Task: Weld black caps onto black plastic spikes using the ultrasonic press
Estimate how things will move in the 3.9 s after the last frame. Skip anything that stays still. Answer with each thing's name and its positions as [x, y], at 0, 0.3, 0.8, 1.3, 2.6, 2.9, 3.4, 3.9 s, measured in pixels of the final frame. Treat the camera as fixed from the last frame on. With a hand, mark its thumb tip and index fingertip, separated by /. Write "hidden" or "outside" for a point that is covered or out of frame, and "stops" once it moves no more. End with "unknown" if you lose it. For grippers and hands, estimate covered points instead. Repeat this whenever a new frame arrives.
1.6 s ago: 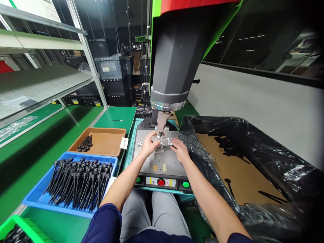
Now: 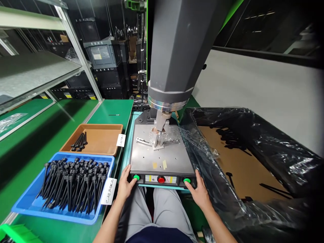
black plastic spike: hidden hidden hidden hidden [167, 155] [167, 163] [154, 169] [50, 192]
left hand: [135, 177]/[131, 165] [134, 174]/[131, 165] [151, 144]/[150, 140] [156, 135]/[154, 135] [150, 144]/[149, 143] [166, 169]/[165, 165] [158, 181]/[159, 180] [59, 190]/[63, 187]
right hand: [187, 180]/[196, 169] [187, 180]/[196, 169] [192, 172]/[191, 167] [165, 144]/[165, 139] [164, 159]/[167, 152] [165, 164]/[167, 156] [152, 176]/[151, 171] [146, 184]/[146, 178]

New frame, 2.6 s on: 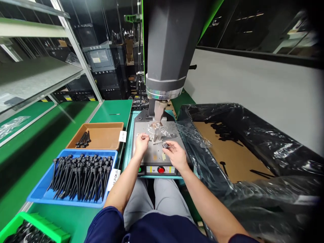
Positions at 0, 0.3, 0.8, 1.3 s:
black plastic spike: [166, 145] [166, 151] [154, 155] [64, 181]
left hand: [150, 138]/[149, 137] [165, 158]/[164, 155] [158, 166]/[159, 167] [70, 180]/[73, 178]
right hand: [163, 149]/[165, 143] [164, 152]/[165, 146] [153, 162]/[151, 160] [148, 170]/[147, 166]

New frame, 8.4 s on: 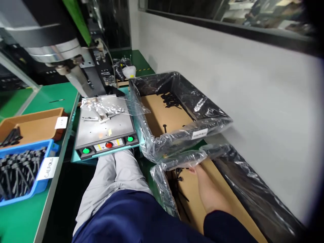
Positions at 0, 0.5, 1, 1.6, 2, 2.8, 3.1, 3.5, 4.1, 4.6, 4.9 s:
black plastic spike: hidden hidden hidden [92, 141] [95, 138] [104, 142] [108, 138] [106, 126] [106, 128] [103, 119] [100, 108]
round black cap: hidden hidden [79, 125] [83, 139] [89, 135] [101, 132] [104, 128] [103, 115] [105, 117] [103, 110] [100, 106]

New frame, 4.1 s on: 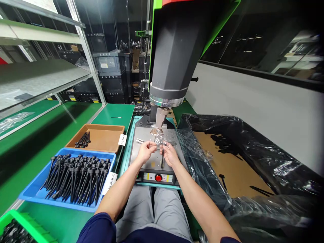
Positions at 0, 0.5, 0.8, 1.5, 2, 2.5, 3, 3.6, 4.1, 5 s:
black plastic spike: [163, 157] [162, 147] [163, 136] [160, 133] [160, 133] [160, 133] [160, 132] hidden hidden hidden
round black cap: [164, 145] [164, 139] [163, 134] [160, 131] [160, 131] [160, 131] [160, 130] hidden hidden hidden
left hand: [158, 146]/[156, 145] [158, 146]/[156, 145] [160, 145]/[158, 145] [160, 145]/[158, 144] [159, 145]/[157, 144] [158, 146]/[157, 145] [159, 146]/[158, 145] [159, 148]/[158, 148] [136, 169]/[135, 164] [134, 173]/[130, 163]
right hand: [163, 145]/[163, 142] [163, 141]/[163, 137] [161, 137]/[162, 133] [157, 131]/[159, 129] [158, 131]/[157, 129] [164, 134]/[163, 130] [167, 142]/[167, 138] [170, 147]/[171, 143] [187, 171]/[188, 168] [183, 178]/[190, 171]

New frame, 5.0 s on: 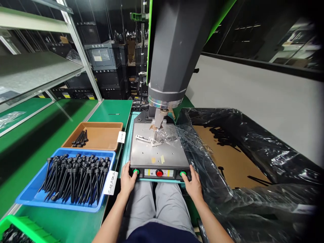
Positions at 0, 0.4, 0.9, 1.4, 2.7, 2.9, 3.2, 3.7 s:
black plastic spike: hidden hidden hidden hidden [163, 158] [169, 154] [164, 158] [144, 176]
round black cap: hidden hidden hidden hidden [171, 145] [170, 151] [167, 154] [148, 172]
left hand: [135, 171]/[130, 161] [135, 160]/[134, 155] [155, 141]/[155, 139] [156, 137]/[155, 136] [153, 138]/[152, 137] [150, 146]/[150, 145] [164, 166]/[165, 162] [140, 184]/[143, 178]
right hand: [184, 173]/[190, 165] [183, 173]/[190, 165] [188, 163]/[187, 159] [165, 139]/[165, 137] [167, 144]/[169, 143] [166, 153]/[168, 147] [163, 157]/[165, 151] [146, 178]/[145, 171]

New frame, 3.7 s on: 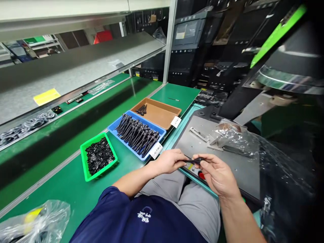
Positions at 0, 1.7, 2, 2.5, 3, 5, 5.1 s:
black plastic spike: hidden hidden hidden hidden outside [238, 174] [239, 168]
round black cap: hidden hidden hidden hidden [187, 146] [245, 160] [246, 156]
left hand: [187, 164]/[191, 162] [107, 147]/[106, 146] unknown

